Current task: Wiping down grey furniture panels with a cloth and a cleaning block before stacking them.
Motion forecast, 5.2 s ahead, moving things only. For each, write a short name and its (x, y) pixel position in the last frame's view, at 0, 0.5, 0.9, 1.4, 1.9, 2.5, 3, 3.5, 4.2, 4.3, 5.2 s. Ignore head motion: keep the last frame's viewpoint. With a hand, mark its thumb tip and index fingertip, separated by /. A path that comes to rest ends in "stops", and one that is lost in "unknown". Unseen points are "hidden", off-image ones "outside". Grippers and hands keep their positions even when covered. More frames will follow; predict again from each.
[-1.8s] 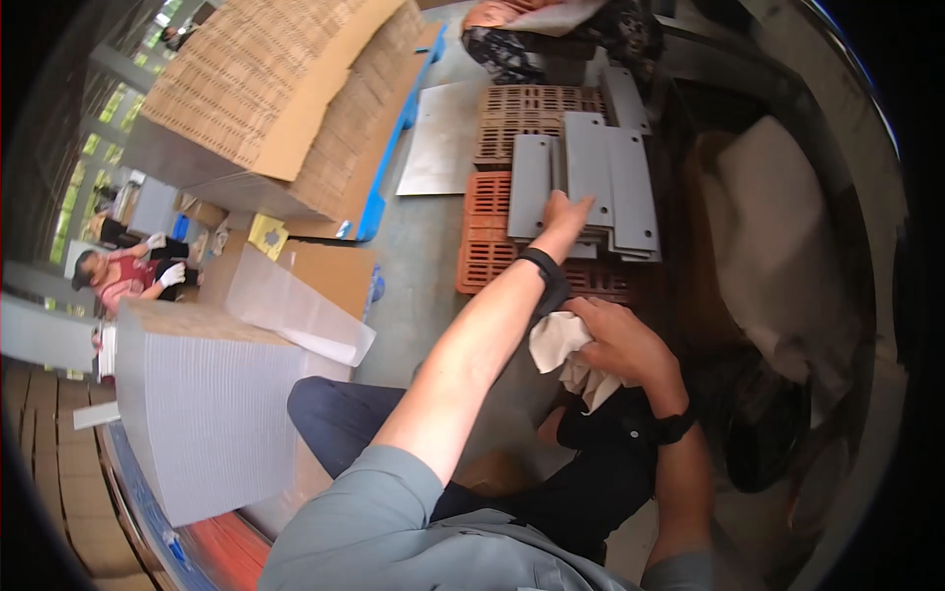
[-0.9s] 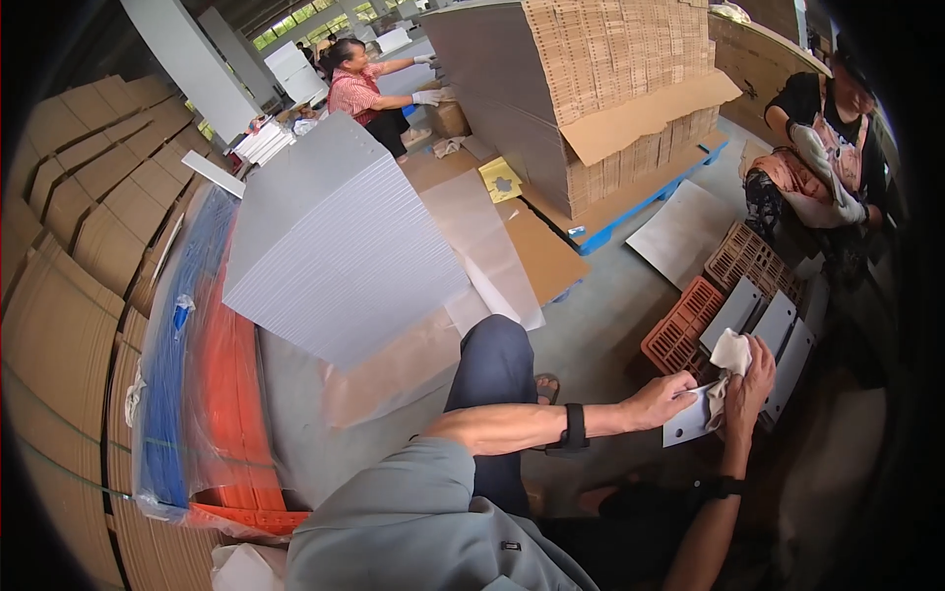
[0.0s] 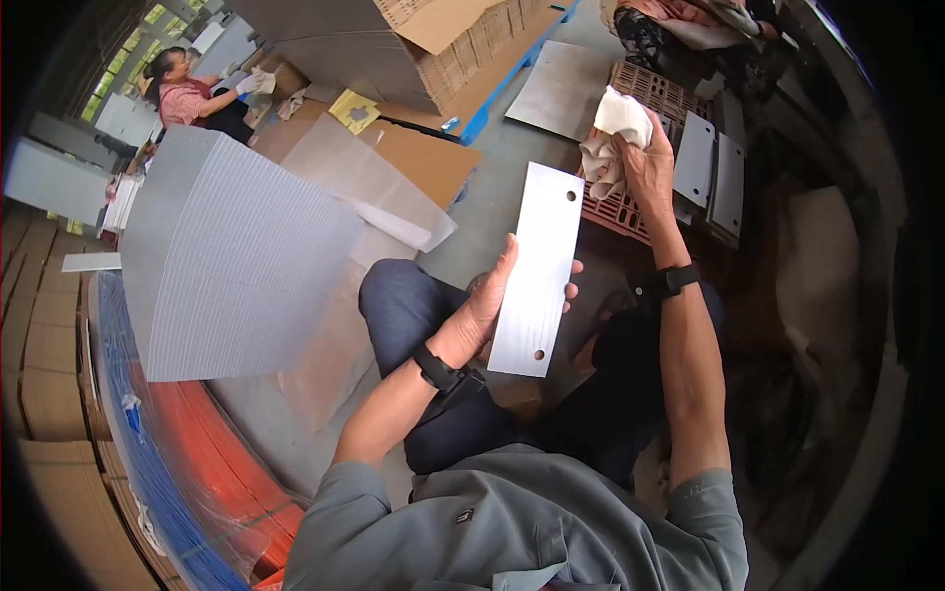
cream cleaning cloth: (614, 137) (537, 349) (566, 263) (576, 190) (501, 255) (590, 153) (496, 300) (555, 291) (561, 270) (547, 256) (579, 173)
grey panel with two holes: (536, 270) (506, 164) (489, 145) (512, 147) (553, 165) (583, 205) (524, 190) (513, 167) (335, 188) (303, 222) (286, 331)
left hand: (507, 232)/(567, 246) (449, 140)/(511, 137) (430, 134)/(495, 121) (457, 143)/(515, 138) (540, 235)/(553, 225) (516, 180)/(576, 200) (476, 162)/(532, 166) (470, 148)/(519, 145) (430, 173)/(327, 151) (396, 201)/(298, 183) (299, 294)/(310, 277)
right hand: (614, 139)/(621, 110) (546, 340)/(527, 330) (594, 276)/(579, 248) (601, 211)/(593, 169) (533, 241)/(516, 209) (597, 134)/(595, 129) (520, 296)/(513, 283) (569, 296)/(557, 273) (572, 267)/(563, 249) (562, 254)/(553, 234) (570, 162)/(572, 145)

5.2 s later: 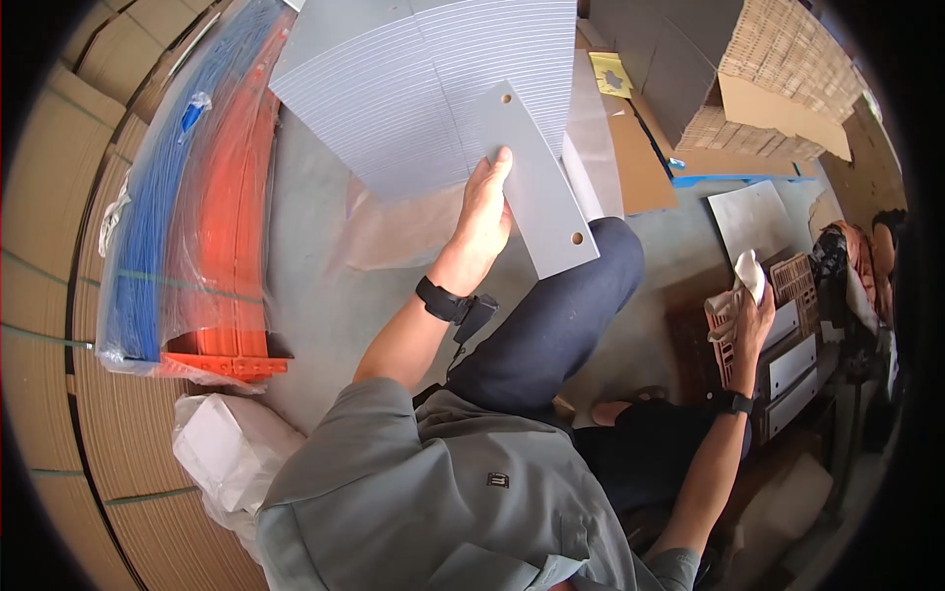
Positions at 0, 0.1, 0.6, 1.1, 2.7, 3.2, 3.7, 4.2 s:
cream cleaning cloth: (741, 290) (731, 295) (691, 336) (674, 327) (668, 329) (680, 351) (657, 382) (685, 376)
grey panel with two holes: (534, 180) (495, 208) (423, 211) (424, 207) stops
bundle of five grey panels: (781, 322) (781, 322) (781, 322) (781, 322) (781, 322) (781, 322) (781, 322) (759, 323)
left hand: (510, 158)/(521, 154) (472, 194)/(481, 191) (409, 229)/(412, 230) (410, 225)/(413, 225) (476, 235)/(465, 233) (550, 258)/(546, 261) (758, 273)/(749, 272) (740, 324)/(729, 314)
right hand: (746, 278)/(752, 269) (738, 297)/(741, 286) (693, 336)/(700, 318) (676, 323)/(678, 305) (673, 330)/(673, 312) (685, 354)/(687, 334) (669, 382)/(671, 373) (688, 393)/(698, 382)

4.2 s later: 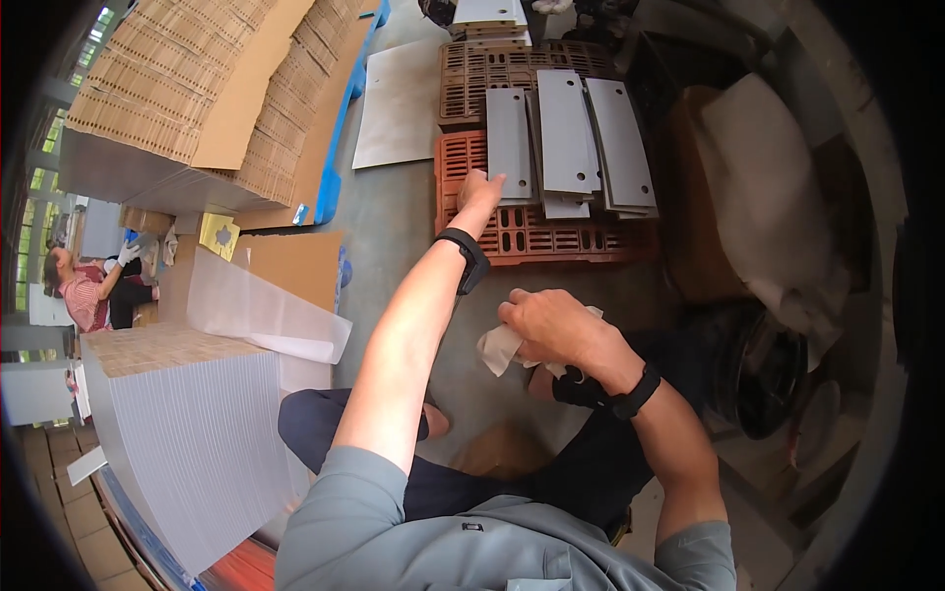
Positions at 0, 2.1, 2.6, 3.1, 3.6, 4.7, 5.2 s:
cream cleaning cloth: (505, 346) (511, 182) stops
bundle of five grey panels: (509, 143) (287, 439) (290, 486) (258, 486) (224, 454) (318, 376) (313, 393)
left hand: (500, 175)/(487, 183) (332, 453)/(274, 399) (321, 528)/(261, 464) (299, 527)/(225, 463) (246, 480)/(234, 434) (341, 462)/(344, 455) (334, 421)/(308, 421)
right hand: (528, 345)/(522, 323) (336, 449)/(276, 391) (340, 492)/(284, 437) (303, 503)/(276, 470) (277, 477)/(236, 409) (337, 373)/(308, 373) (334, 383)/(306, 386)

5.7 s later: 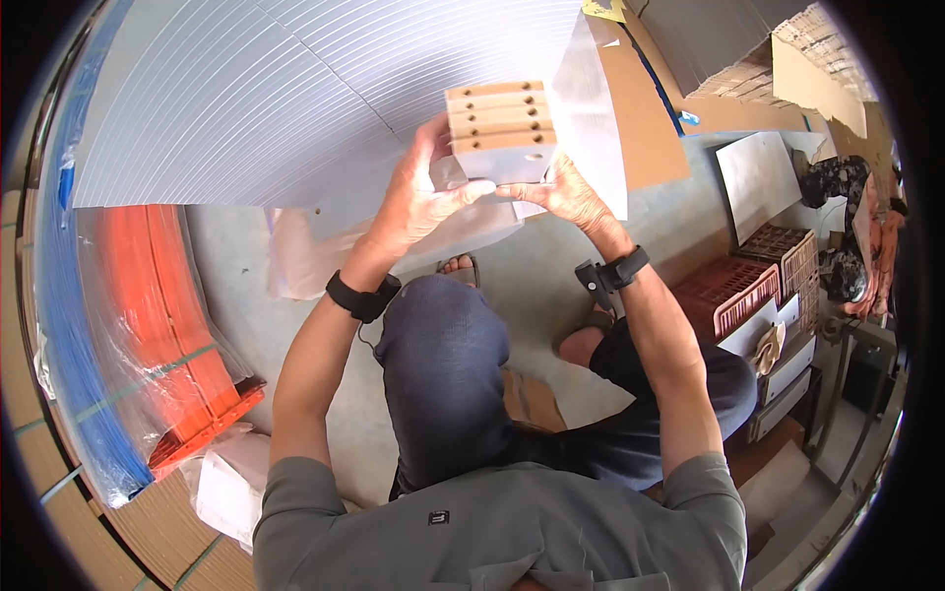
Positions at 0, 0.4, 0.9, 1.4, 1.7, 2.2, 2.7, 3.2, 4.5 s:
bundle of five grey panels: (502, 140) (493, 179) (431, 214) (363, 201) (356, 199) (350, 202) (342, 206) (340, 210) (346, 204)
left hand: (490, 190)/(454, 113) (485, 213)/(465, 161) (394, 228)/(394, 217) (348, 232)/(343, 219) (351, 228)/(338, 218) (291, 227)/(291, 227) (278, 221)/(288, 222) (278, 217)/(291, 217) (275, 216)/(296, 219)
right hand: (498, 198)/(507, 128) (491, 220)/(499, 164) (483, 222)/(493, 190) (408, 186)/(426, 181) (406, 185)/(421, 184) (403, 189)/(420, 175) (391, 201)/(411, 178) (400, 219)/(429, 207) (386, 209)/(424, 179)

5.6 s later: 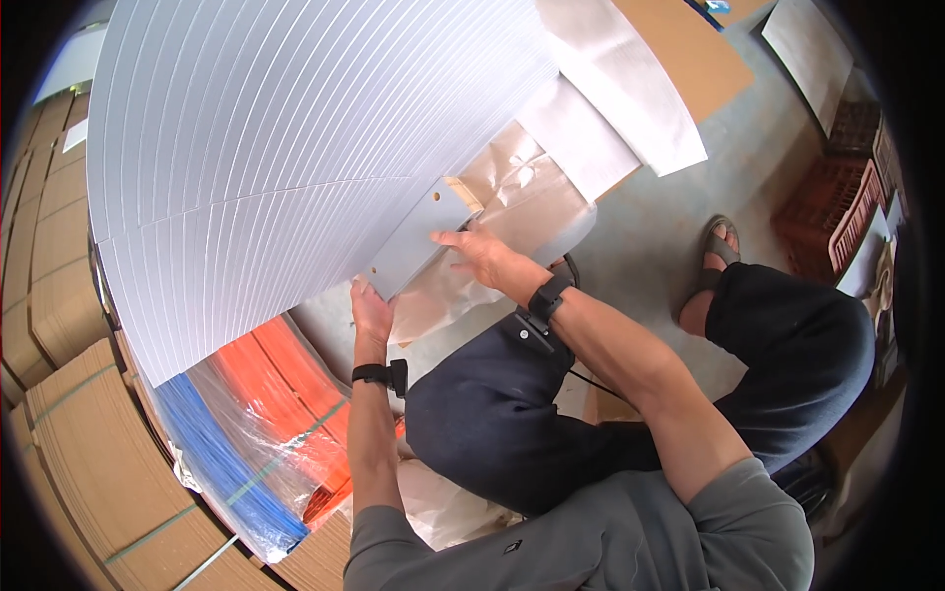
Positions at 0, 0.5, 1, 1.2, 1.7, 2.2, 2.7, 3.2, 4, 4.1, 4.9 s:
cream cleaning cloth: (884, 284) (884, 284) (884, 284) (884, 284) (884, 284) (884, 284) (884, 284) (871, 277) (812, 502) (807, 489) hidden
grey panel with two holes: hidden hidden hidden hidden hidden hidden (888, 330) (888, 330) (888, 330) (888, 330) (855, 248)
left hand: (353, 277)/(381, 267) (351, 280)/(378, 272) (371, 268)/(385, 253) (347, 290)/(367, 283) (378, 283)/(408, 266) (388, 279)/(383, 258) (460, 268)/(451, 248) (507, 333)/(490, 305) (847, 382)/(865, 310) (849, 343)/(852, 288) (824, 292)/(815, 229)
right hand: (433, 239)/(453, 231) (437, 223)/(467, 195) (449, 228)/(461, 187) (449, 225)/(470, 194) (450, 211)/(458, 212) (611, 136)/(640, 90) (706, 135)/(732, 103) (870, 249)/(888, 244) (856, 378)/(858, 341) (846, 394)/(863, 346) unknown

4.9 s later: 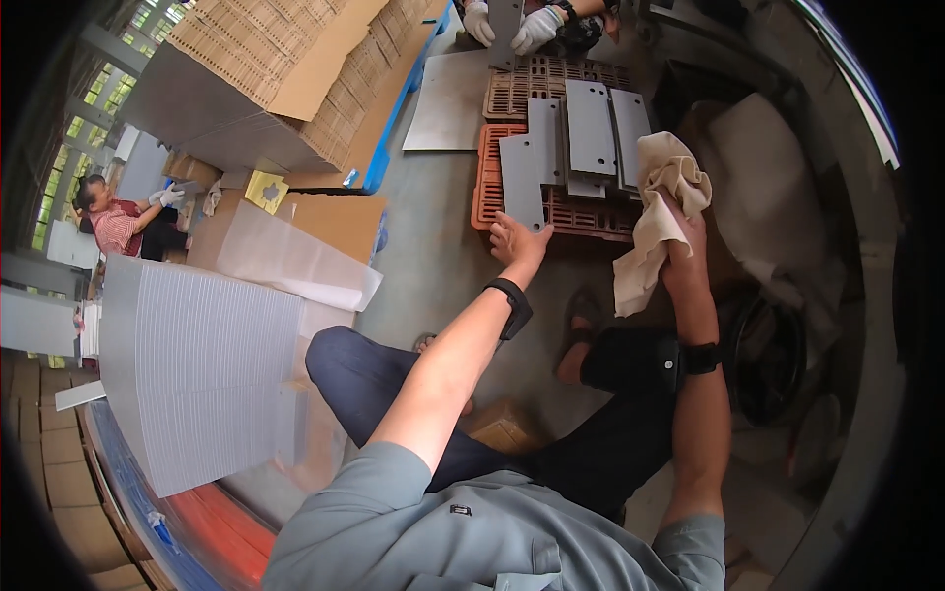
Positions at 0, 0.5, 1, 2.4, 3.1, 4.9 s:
cream cleaning cloth: (661, 207) (618, 194) (546, 176) (456, 266) (433, 266) (404, 332)
grey panel with two holes: (521, 182) (480, 191) (526, 266) (400, 242) (383, 304) (258, 379)
left hand: (549, 230)/(494, 214) (483, 222)/(463, 219) (498, 303)/(498, 295) (416, 275)/(409, 250) (292, 276)/(356, 221) (272, 380)/(275, 367)
right hand: (661, 192)/(656, 184) (599, 169)/(595, 160) (540, 156)/(540, 131) (436, 243)/(432, 213) (450, 236)/(446, 208) (445, 216)/(441, 214)

